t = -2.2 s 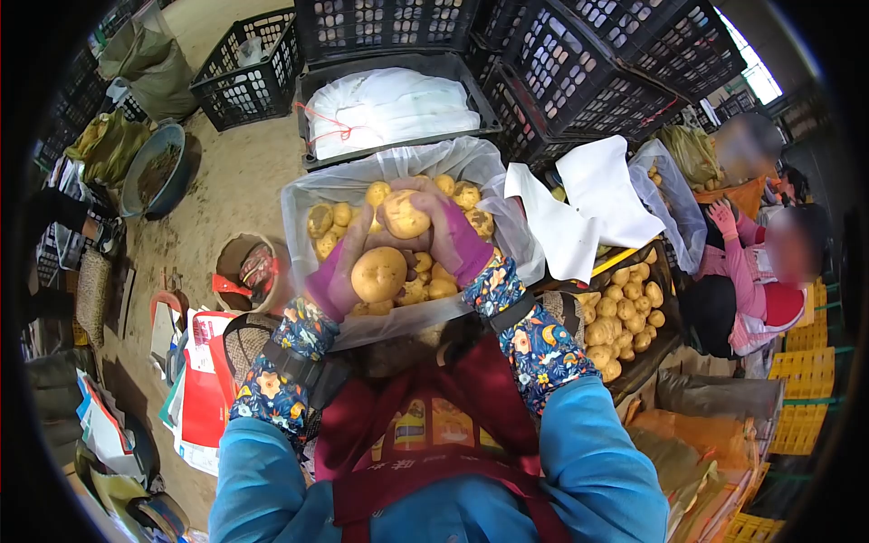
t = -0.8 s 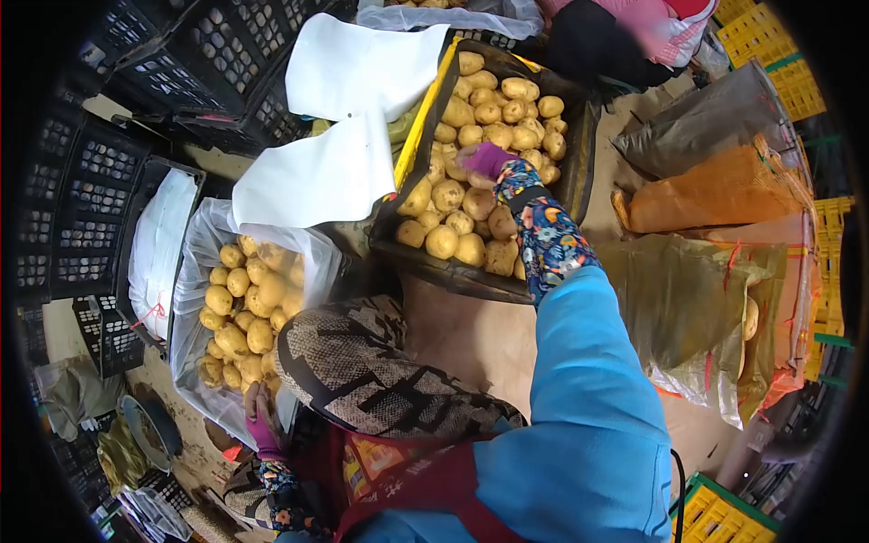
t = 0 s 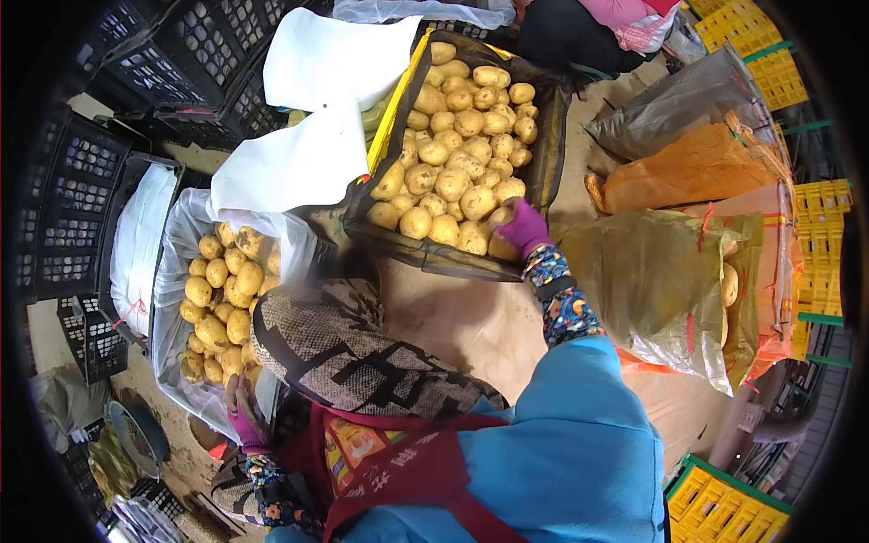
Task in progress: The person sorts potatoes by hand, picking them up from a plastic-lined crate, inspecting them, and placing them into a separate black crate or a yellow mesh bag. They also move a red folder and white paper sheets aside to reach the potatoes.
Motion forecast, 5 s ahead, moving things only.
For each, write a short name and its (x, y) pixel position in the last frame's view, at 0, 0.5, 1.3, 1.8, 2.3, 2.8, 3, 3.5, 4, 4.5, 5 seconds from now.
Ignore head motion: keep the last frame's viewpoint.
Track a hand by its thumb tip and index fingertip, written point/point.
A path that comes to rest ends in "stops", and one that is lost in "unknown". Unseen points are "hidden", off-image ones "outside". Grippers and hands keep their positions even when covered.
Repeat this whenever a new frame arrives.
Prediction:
oval speckled potato: hidden hidden hidden hidden (211, 329) (191, 381) (188, 377) (184, 410) (178, 398) (165, 399) (160, 392)
smooth yellow potato: hidden hidden hidden hidden (232, 344) (234, 341) (234, 340) (236, 338) (164, 375) (170, 372) (193, 401)
left hand: (238, 392)/(234, 377) (245, 389)/(237, 376) (247, 393)/(244, 381) (226, 389)/(223, 377) (152, 414)/(154, 394) (177, 404)/(179, 385) (174, 407)/(167, 385) (163, 408)/(171, 393) (182, 393)/(159, 376) (176, 395)/(146, 399) (161, 403)/(150, 381)
right hand: (490, 231)/(501, 208) (509, 222)/(514, 209) (508, 220)/(511, 206) (512, 213)/(516, 206) (231, 343)/(228, 321) (199, 380)/(201, 364) (193, 349)/(206, 345) (238, 346)/(227, 328) (169, 396)/(156, 354) (175, 380)/(158, 353) (165, 397)/(154, 372)

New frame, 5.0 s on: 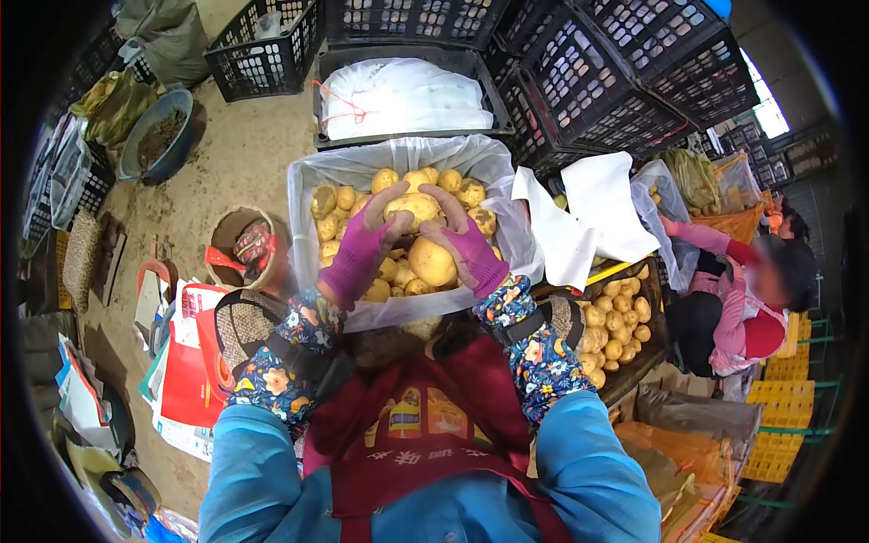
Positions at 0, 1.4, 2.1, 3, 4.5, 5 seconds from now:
oval speckled potato: (411, 210) (634, 349) (615, 376) hidden hidden hidden
smooth yellow potato: (432, 261) (617, 362) hidden hidden hidden hidden
oval yellow potato: hidden hidden hidden hidden (380, 235) (297, 219)
left hand: (407, 217)/(406, 189) (383, 280)/(382, 258) (391, 292)/(392, 274) (379, 286)/(381, 267) (387, 244)/(384, 217) (287, 200)/(297, 193)
right hand: (424, 224)/(421, 193) (624, 354)/(632, 343) (623, 368)/(613, 365) (614, 356)/(620, 355) (395, 220)/(397, 211) (348, 270)/(343, 245)

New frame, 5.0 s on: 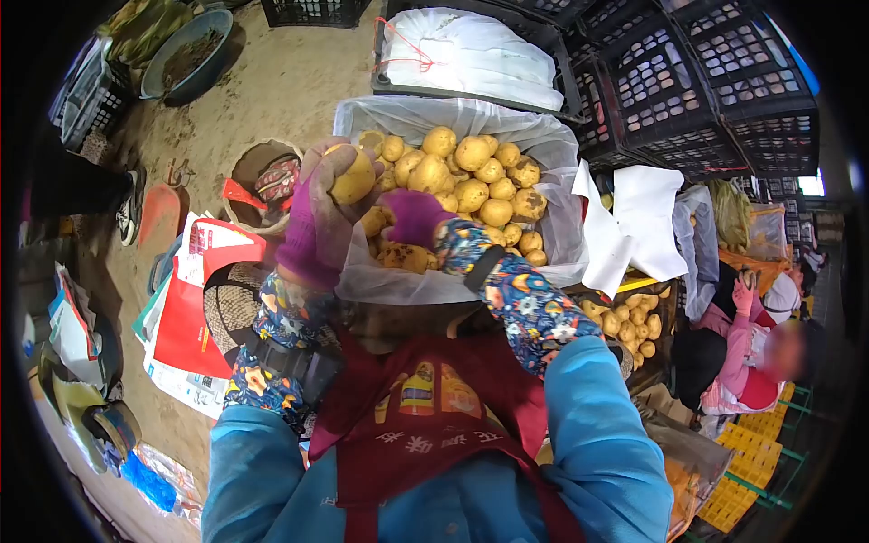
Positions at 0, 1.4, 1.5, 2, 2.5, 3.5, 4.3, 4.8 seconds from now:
oval yellow potato: (350, 176) (458, 260) (454, 253) (443, 239) (450, 256) (427, 186) (641, 370) hidden
round speckled potato: (376, 220) (492, 202) (481, 188) (467, 180) (494, 192) (460, 201) (654, 380) (643, 343)
left hand: (344, 152)/(354, 143) (490, 225)/(498, 191) (481, 219)/(493, 193) (427, 201)/(457, 205) (473, 229)/(481, 193) (465, 230)/(448, 168) (657, 293)/(651, 280) (498, 231)/(490, 222)
right hand: (386, 233)/(384, 203) (516, 179)/(507, 187) (511, 175)/(501, 183) (497, 193)/(498, 194) (495, 191)/(500, 159) (456, 199)/(469, 165) (657, 381)/(649, 356) (651, 350)/(646, 344)

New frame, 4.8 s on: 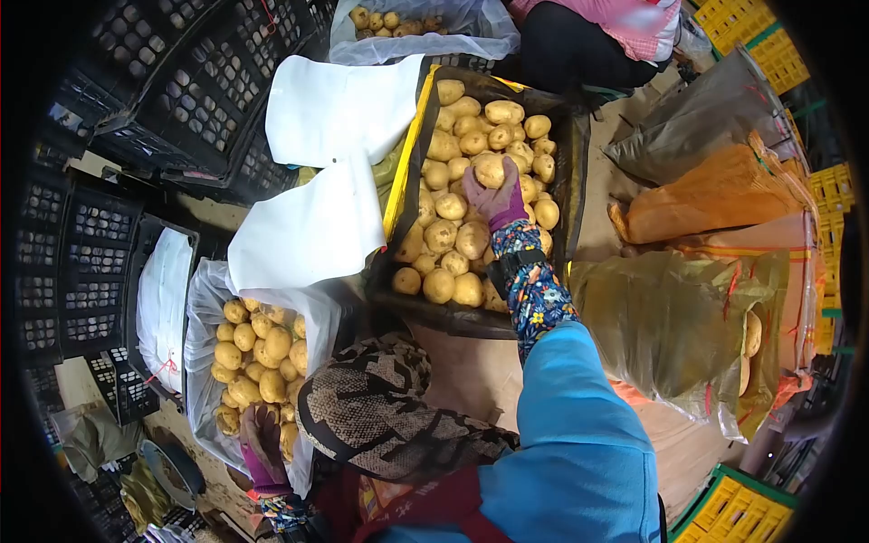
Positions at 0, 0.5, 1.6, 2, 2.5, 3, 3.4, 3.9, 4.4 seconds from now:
round speckled potato: (489, 171) (479, 187) (440, 176) hidden hidden hidden hidden hidden hidden
small round yellow potato: hidden hidden hidden hidden hidden (520, 216) (493, 186) (570, 187) hidden
left hand: (245, 422)/(250, 407) (262, 418)/(269, 403) (281, 435)/(276, 423) (272, 435)/(276, 423) (291, 439)/(281, 424) (285, 435)/(282, 422) (273, 440)/(279, 428) (287, 447)/(281, 431) (291, 454)/(280, 440)
right hand: (501, 163)/(496, 161) (468, 199)/(483, 172) (431, 186)/(454, 163) (430, 187)/(459, 158) (420, 171)/(426, 164) (528, 187)/(541, 176) (476, 183)/(485, 166) (587, 183)/(565, 172) (488, 207)/(496, 175)

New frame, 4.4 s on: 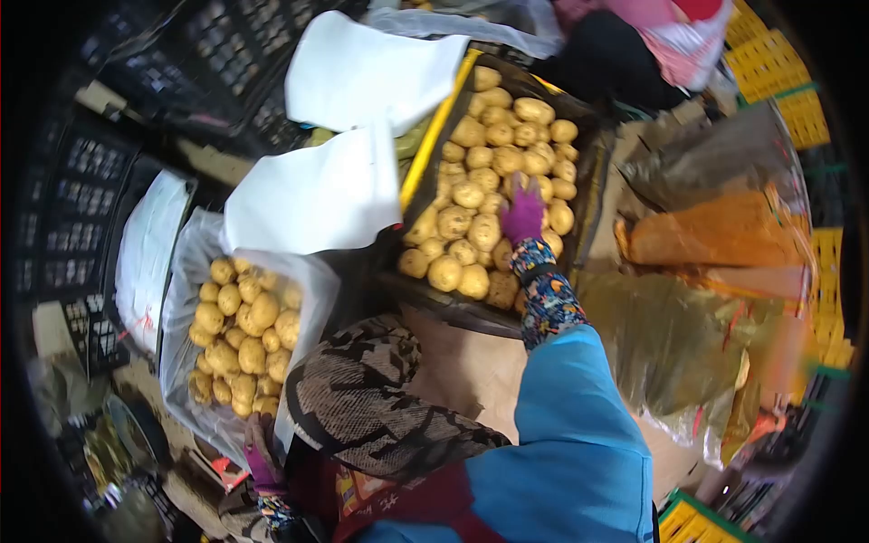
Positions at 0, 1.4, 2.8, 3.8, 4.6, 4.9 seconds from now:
large oblong yellow potato: hidden (190, 430) (165, 464) (172, 476) (553, 226) (483, 156)
left hand: (269, 433)/(258, 416) (187, 445)/(186, 426) (169, 462)/(161, 438) (169, 467)/(159, 448) (239, 418)/(233, 405) (278, 411)/(273, 401)
right hand: (507, 202)/(522, 172) (239, 416)/(218, 386) (169, 453)/(153, 420) (196, 470)/(158, 442) (563, 208)/(553, 200) (474, 156)/(491, 148)

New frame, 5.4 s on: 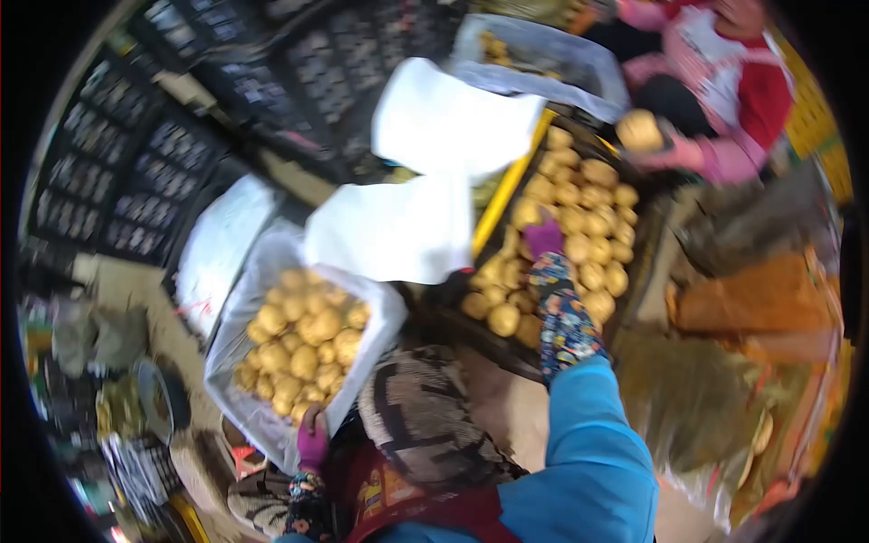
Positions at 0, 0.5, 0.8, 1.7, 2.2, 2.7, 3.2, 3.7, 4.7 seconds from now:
large dirt-stained potato: (242, 380) (242, 380) (242, 380) (240, 377) (209, 401) (217, 406) (219, 386) (203, 396) (193, 400)
left hand: (322, 416)/(319, 405) (321, 419)/(314, 406) (234, 421)/(228, 407) (156, 450)/(162, 432) (223, 412)/(197, 392) (229, 426)/(215, 389) (197, 418)/(208, 384) (191, 407)/(210, 388) (194, 422)/(189, 386)
right hand: (523, 224)/(541, 208) (519, 224)/(531, 196) (470, 192)/(477, 193) (250, 387)/(233, 364) (192, 390)/(210, 387) (225, 363)/(226, 356) (227, 346)/(230, 337) (201, 375)/(200, 359) (188, 390)/(184, 366)

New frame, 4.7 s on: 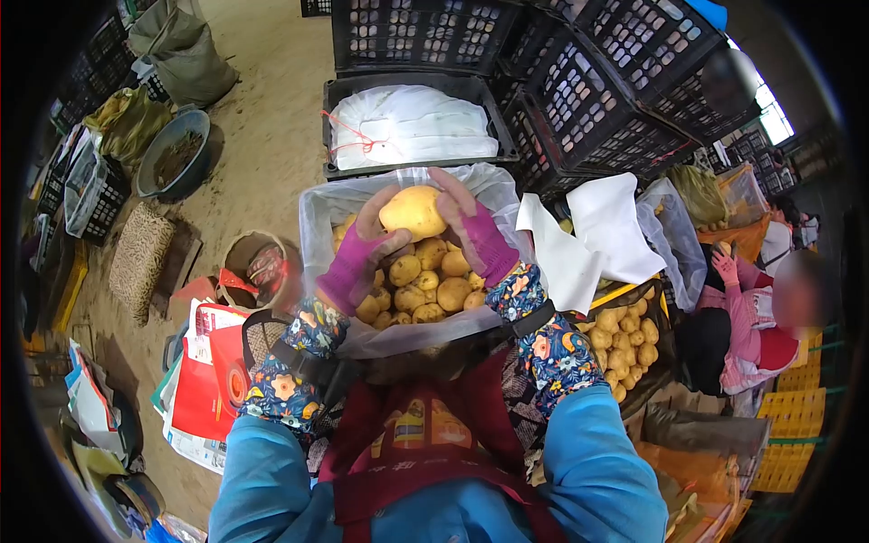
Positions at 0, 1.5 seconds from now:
large dirt-stained potato: (413, 213) (602, 399)
left hand: (403, 231)/(400, 195) (401, 316)/(400, 307)
right hand: (436, 204)/(428, 180) (614, 397)/(599, 391)

